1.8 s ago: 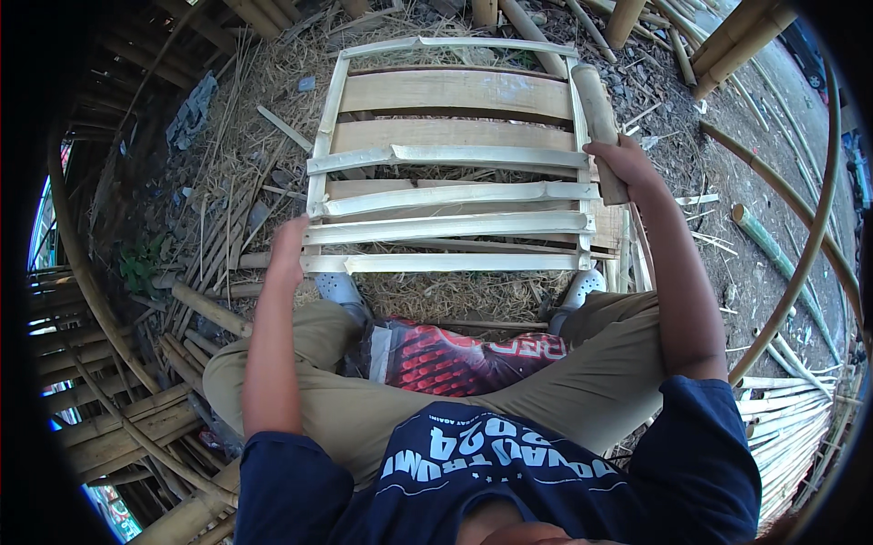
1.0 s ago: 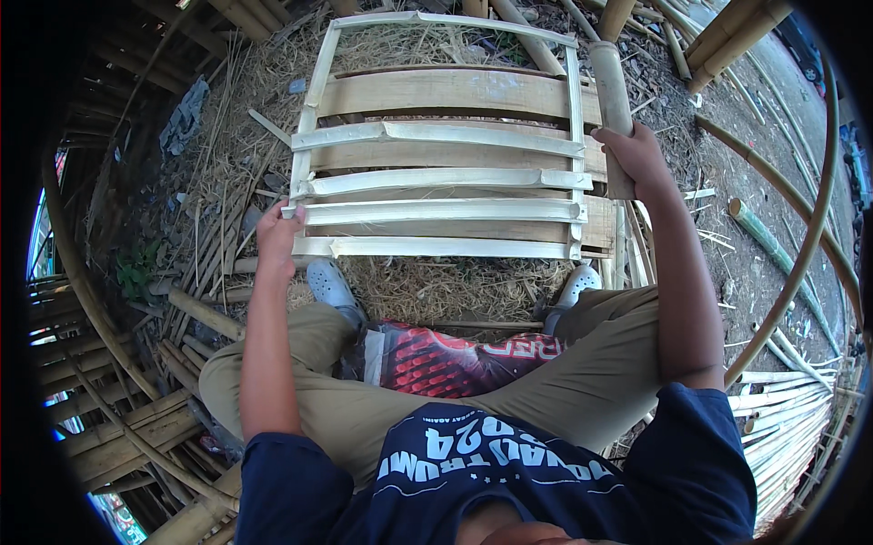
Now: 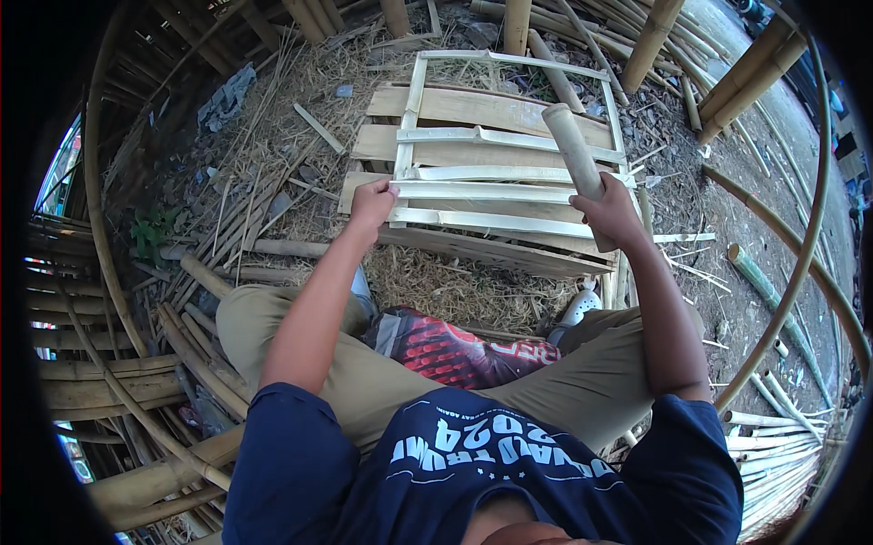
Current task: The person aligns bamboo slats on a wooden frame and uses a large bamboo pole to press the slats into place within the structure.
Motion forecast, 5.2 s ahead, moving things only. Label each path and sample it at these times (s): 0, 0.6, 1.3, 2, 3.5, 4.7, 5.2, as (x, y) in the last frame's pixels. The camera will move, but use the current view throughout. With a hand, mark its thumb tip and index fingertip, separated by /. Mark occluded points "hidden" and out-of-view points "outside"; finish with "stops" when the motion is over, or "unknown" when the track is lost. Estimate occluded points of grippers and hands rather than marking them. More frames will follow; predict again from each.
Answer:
pale bamboo slat frame: (507, 142) (516, 147) (517, 148) (498, 167) (498, 167) (512, 153) (509, 152)
short thick bamboo pole: (581, 174) (577, 185) (550, 198) (452, 206) (460, 195) (514, 167) (502, 171)
left hand: (397, 190)/(396, 184) (406, 175)/(405, 171) (404, 172)/(398, 162) (414, 225)/(415, 231) (406, 231)/(408, 238) (415, 192)/(418, 178) (415, 191)/(414, 180)
right hand: (572, 201)/(586, 187) (573, 216)/(585, 204) (547, 230)/(563, 213) (459, 247)/(475, 181) (443, 257)/(459, 198) (508, 194)/(527, 181) (502, 198)/(519, 184)

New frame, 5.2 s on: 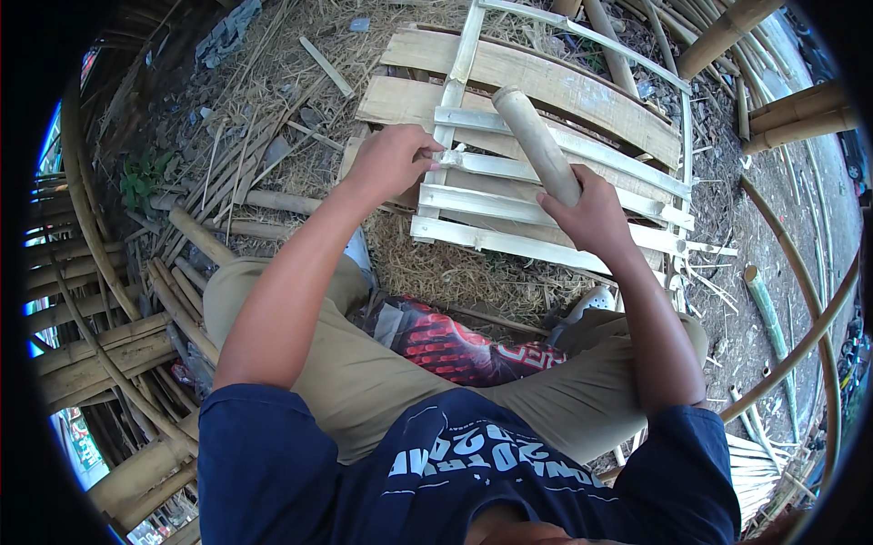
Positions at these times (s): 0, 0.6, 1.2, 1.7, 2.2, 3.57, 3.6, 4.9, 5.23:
pale bamboo slat frame: (562, 142) (563, 136) (568, 142) (581, 141) (575, 137) stops
short thick bamboo pole: (548, 161) (506, 185) (517, 179) (535, 163) (540, 145) (485, 171) (485, 172) (478, 181) (480, 188)
left hand: (435, 167)/(435, 152) (431, 160)/(421, 113) (528, 253)/(522, 208) (524, 222)/(520, 186) (505, 200)/(509, 167) (431, 250)/(437, 230) (425, 250)/(433, 227) (419, 245)/(432, 186) (419, 246)/(433, 185)
right hand: (543, 198)/(565, 179) (522, 228)/(516, 161) (533, 219)/(519, 154) (546, 200)/(539, 134) (547, 185)/(548, 117) (494, 205)/(491, 140) (494, 204)/(493, 140) (478, 208)/(486, 144) (480, 208)/(484, 137)

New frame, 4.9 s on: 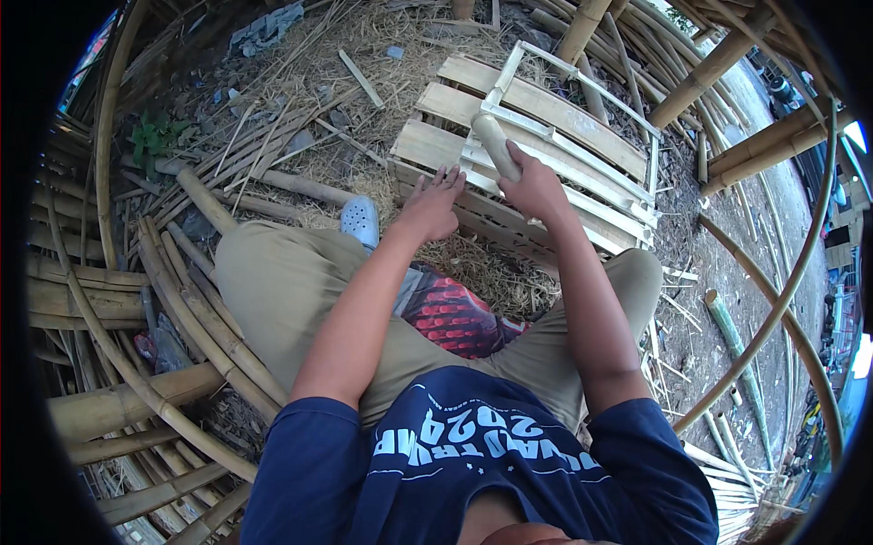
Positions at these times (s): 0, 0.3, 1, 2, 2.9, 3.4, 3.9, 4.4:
short thick bamboo pole: (505, 161) (507, 164) (532, 112) (536, 139) (535, 143) (528, 145) (535, 150) (538, 126)
left hand: (442, 216)/(458, 172) (442, 217)/(460, 171) (442, 221)/(456, 177) (447, 226)/(456, 178) (447, 231)/(456, 187) (449, 236)/(467, 195) (456, 230)/(471, 190) unknown
right hand: (504, 177)/(511, 137) (506, 177)/(513, 130) (528, 142)/(553, 101) (560, 169)/(560, 146) (561, 165)/(561, 142) (555, 168)/(554, 144) (560, 161)/(562, 131) (564, 157)/(564, 128)

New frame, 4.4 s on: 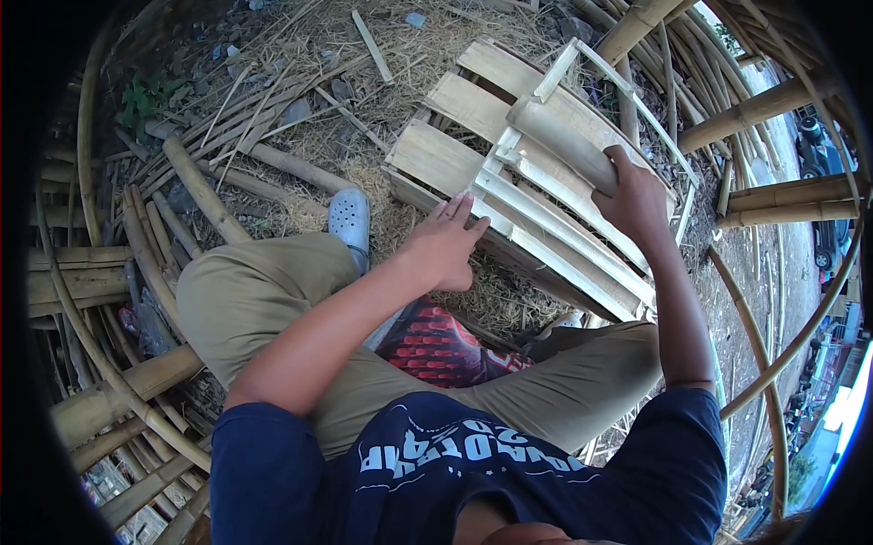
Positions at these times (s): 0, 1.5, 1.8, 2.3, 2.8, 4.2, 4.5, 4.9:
short thick bamboo pole: (576, 151) (566, 183) (569, 170) (576, 160) (584, 168) (576, 175) (583, 166) (575, 177)
right hand: (598, 195)/(606, 161) (599, 203)/(599, 174) (600, 194)/(600, 166) (603, 196)/(603, 168) (609, 192)/(612, 172) (609, 199)/(609, 180) stops

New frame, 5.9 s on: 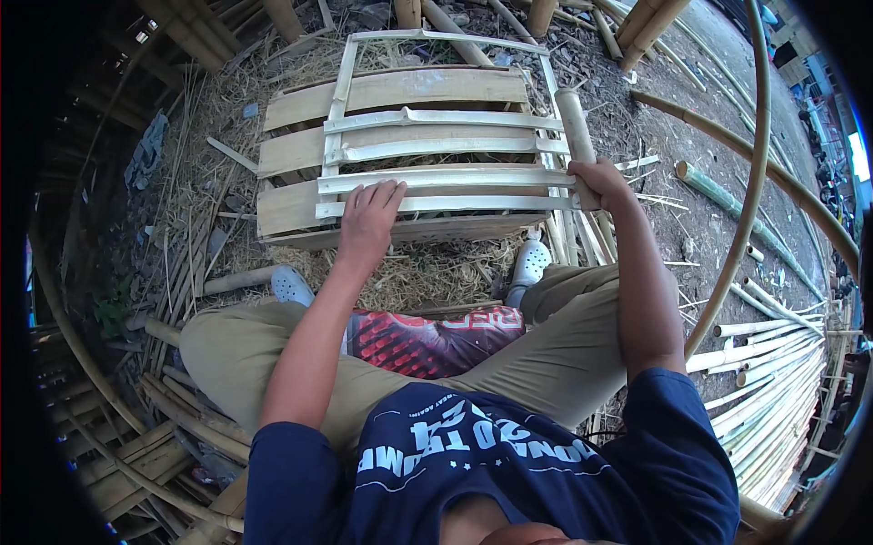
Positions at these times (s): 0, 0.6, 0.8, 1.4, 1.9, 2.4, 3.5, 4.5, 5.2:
pale bamboo slat frame: (447, 125) (427, 111) (429, 112) (428, 115) (436, 115) (436, 115) (432, 115) stops
short thick bamboo pole: (580, 147) (554, 132) (590, 127) (599, 173) (583, 167) (584, 164) (584, 170) (577, 191) (622, 165)
left hand: (387, 215)/(403, 186) (375, 203)/(381, 175) (414, 191)/(421, 158) (498, 172)/(512, 153) (492, 156)/(503, 141) (493, 165)/(502, 153) (502, 185)/(511, 155) stops
right hand: (567, 170)/(577, 172) (550, 158)/(560, 149) (573, 150)/(586, 150) (593, 201)/(603, 204) (569, 186)/(570, 189) (568, 181)/(570, 187) (580, 208)/(596, 201) (569, 216)/(585, 214) (584, 204)/(601, 200)

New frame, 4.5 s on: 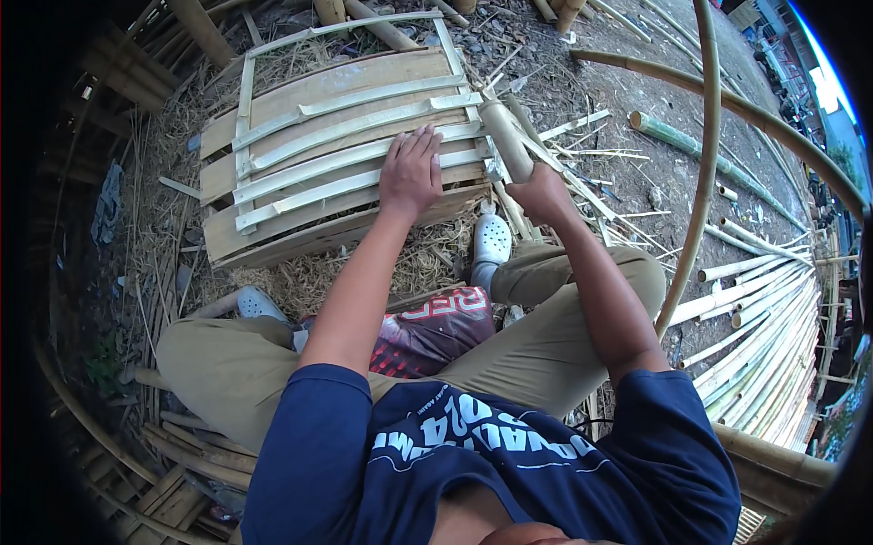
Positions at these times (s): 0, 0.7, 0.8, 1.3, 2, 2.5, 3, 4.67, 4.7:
short thick bamboo pole: (514, 155) (555, 118) (516, 150) (516, 154) (512, 158) (521, 155) (513, 157) (552, 115) (551, 114)
right hand: (510, 183)/(528, 178) (521, 166)/(540, 160) (514, 189)/(535, 182) (524, 187)/(542, 177) (515, 187)/(533, 178) (520, 183)/(539, 178) (516, 188)/(535, 181) (536, 144)/(550, 148) (536, 143)/(550, 147)

